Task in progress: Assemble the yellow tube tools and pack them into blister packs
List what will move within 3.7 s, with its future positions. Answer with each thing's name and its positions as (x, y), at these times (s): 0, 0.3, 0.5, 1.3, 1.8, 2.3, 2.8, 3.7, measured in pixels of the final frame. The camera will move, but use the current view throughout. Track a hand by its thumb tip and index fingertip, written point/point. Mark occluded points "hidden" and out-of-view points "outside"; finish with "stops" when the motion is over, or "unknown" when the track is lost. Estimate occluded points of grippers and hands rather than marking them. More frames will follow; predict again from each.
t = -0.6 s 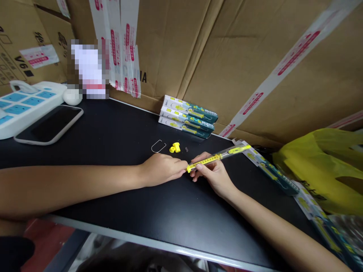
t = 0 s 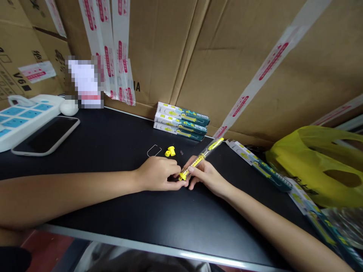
clear and yellow tube tool: (201, 157) (190, 168) (191, 163) (190, 159) (190, 163) (191, 166) (191, 170) (194, 175)
left hand: (182, 178)/(173, 177) (185, 164)/(185, 156) (187, 170)/(189, 161) (187, 171)/(190, 161) (184, 174)/(187, 163) (184, 175)/(187, 166) (183, 178)/(187, 169) (184, 184)/(190, 174)
right hand: (187, 168)/(187, 169) (180, 177)/(182, 174) (176, 181)/(179, 177) (184, 159)/(180, 151) (205, 156)/(204, 155) (214, 156)/(217, 159) (209, 161)/(214, 163) (192, 150)/(188, 151)

